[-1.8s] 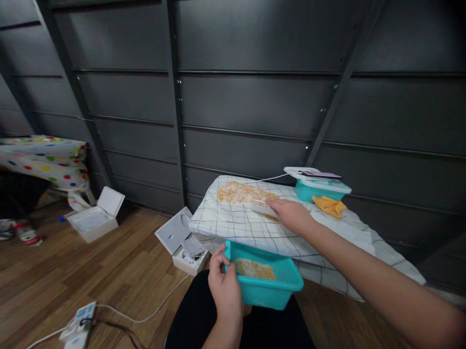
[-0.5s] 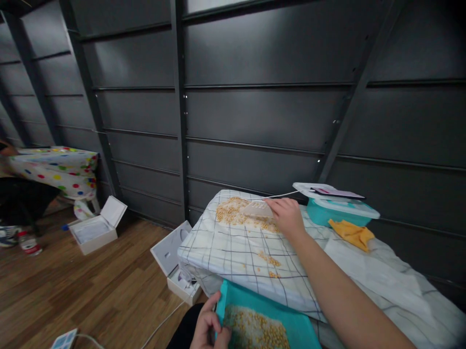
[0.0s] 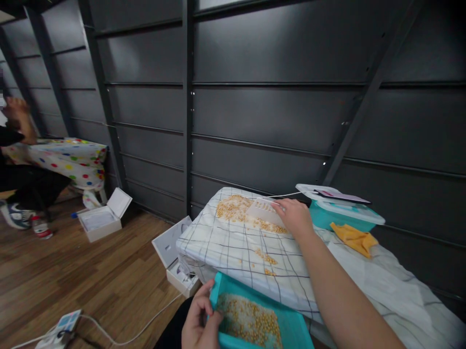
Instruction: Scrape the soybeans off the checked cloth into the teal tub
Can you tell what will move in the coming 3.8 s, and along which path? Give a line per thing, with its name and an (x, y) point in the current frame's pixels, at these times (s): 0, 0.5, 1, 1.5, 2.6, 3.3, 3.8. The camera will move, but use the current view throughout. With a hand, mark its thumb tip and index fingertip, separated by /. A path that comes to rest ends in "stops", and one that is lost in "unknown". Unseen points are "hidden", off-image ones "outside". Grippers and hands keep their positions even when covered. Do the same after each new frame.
teal plastic tub: (258, 320) (264, 318) (260, 309) (266, 315) (266, 315) (257, 327) (261, 325)
white slotted plastic scraper: (265, 212) (267, 218) (262, 222) (256, 222) (257, 237) (253, 220) (295, 227)
loose soybeans and grains: (246, 216) (247, 218) (250, 220) (252, 223) (245, 218) (236, 213) (236, 213)
left hand: (218, 307)/(206, 319) (219, 298)/(213, 305) (221, 289)/(215, 295) (225, 295)/(219, 304) (225, 302)/(219, 309) (219, 299)/(210, 312) (223, 309)/(216, 318)
right hand: (273, 204)/(274, 203) (271, 206)/(274, 209) (274, 213)/(273, 216) (269, 214)/(264, 216) (274, 222)/(262, 227) (273, 213)/(264, 210) (309, 222)/(300, 218)

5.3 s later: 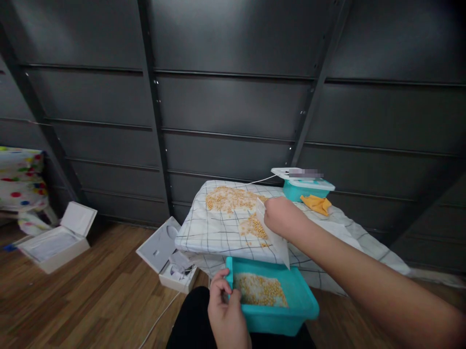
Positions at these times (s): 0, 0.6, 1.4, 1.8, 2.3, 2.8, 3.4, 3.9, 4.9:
white slotted plastic scraper: (273, 233) (279, 227) (259, 223) (265, 232) (263, 238) (259, 234) (247, 239) (260, 251) (251, 214)
right hand: (271, 212)/(269, 213) (281, 207)/(277, 208) (275, 221)/(263, 216) (287, 231)/(273, 227) (289, 238)/(274, 234) (285, 232)/(271, 229) (272, 231)/(258, 231) (285, 236)/(269, 239) (268, 214)/(257, 209)

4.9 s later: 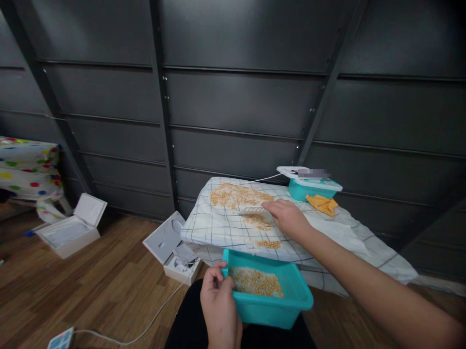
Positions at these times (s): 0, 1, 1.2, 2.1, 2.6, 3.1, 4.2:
teal plastic tub: (267, 288) (268, 288) (271, 290) (275, 290) (277, 293) (277, 294) (273, 295)
white slotted plastic scraper: (255, 210) (259, 234) (261, 237) (268, 204) (278, 215) (275, 221) (266, 244)
left hand: (230, 282)/(222, 285) (233, 282)/(224, 285) (236, 282)/(226, 284) (240, 281)/(231, 286) (241, 284)/(233, 287) (240, 285)/(232, 288) (238, 287)/(228, 290)
right hand: (272, 211)/(261, 206) (288, 230)/(272, 230) (291, 233)/(275, 233) (295, 207)/(282, 202) (297, 216)/(283, 208) (292, 222)/(278, 213) (285, 244)/(268, 230)

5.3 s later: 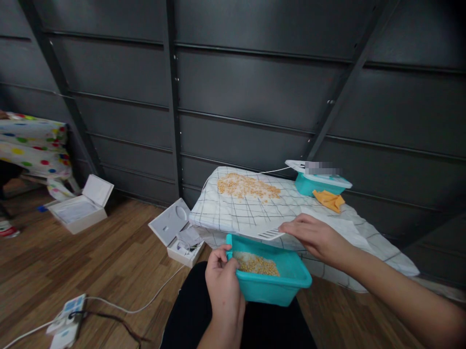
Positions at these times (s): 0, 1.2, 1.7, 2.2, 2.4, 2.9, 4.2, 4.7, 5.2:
teal plastic tub: (267, 269) hidden hidden (272, 255) (274, 258) (273, 260) (276, 262) (279, 265) (280, 264)
white slotted plastic scraper: (265, 232) (283, 178) (269, 187) (288, 177) (283, 179) (278, 183) (279, 188) (276, 192) (274, 198)
loose soybeans and grains: (248, 188) (248, 188) (248, 188) (248, 188) (248, 188) (258, 184) (258, 187) (258, 191) (257, 194)
right hand: (295, 237)/(277, 234) (294, 181)/(295, 170) (283, 186)/(279, 186) (301, 180)/(298, 177) (298, 181)/(294, 178) (294, 184)/(288, 179) (294, 186)/(290, 187) (293, 188)/(290, 190) (290, 193)/(285, 192)

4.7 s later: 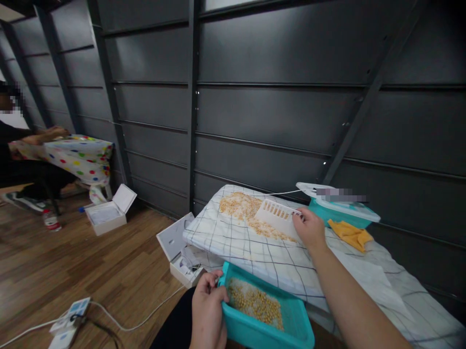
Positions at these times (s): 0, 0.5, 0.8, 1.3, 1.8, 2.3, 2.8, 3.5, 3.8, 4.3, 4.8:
teal plastic tub: (264, 308) (265, 307) (267, 313) (260, 314) (265, 319) (268, 322) (267, 320) (265, 318) (260, 317) stops
white slotted plastic scraper: (277, 217) (273, 223) (273, 223) (270, 225) (273, 231) (272, 237) (284, 255) (242, 213) (241, 221) (249, 235) (249, 238)
right hand: (295, 215)/(293, 216) (290, 220)/(286, 219) (290, 223)/(286, 221) (288, 223)/(287, 227) (287, 231)/(287, 234) (288, 242)/(288, 245) (297, 254)/(295, 252) (261, 218)/(251, 212) (271, 229)/(258, 226) (275, 233)/(266, 236) (281, 235)/(269, 239)

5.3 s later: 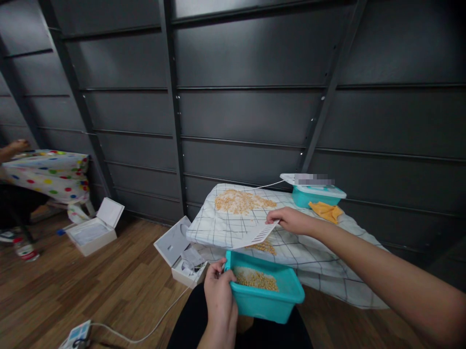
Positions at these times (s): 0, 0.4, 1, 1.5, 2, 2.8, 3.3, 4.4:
white slotted plastic scraper: (256, 235) (264, 240) (272, 209) (269, 220) (269, 232) (275, 234) (268, 223) (269, 238)
right hand: (283, 224)/(270, 228) (288, 225)/(273, 230) (294, 209)/(285, 206) (288, 223)/(278, 223) (291, 236)/(277, 233) (287, 232)/(284, 241) (282, 224)/(281, 230) (297, 234)/(283, 235)

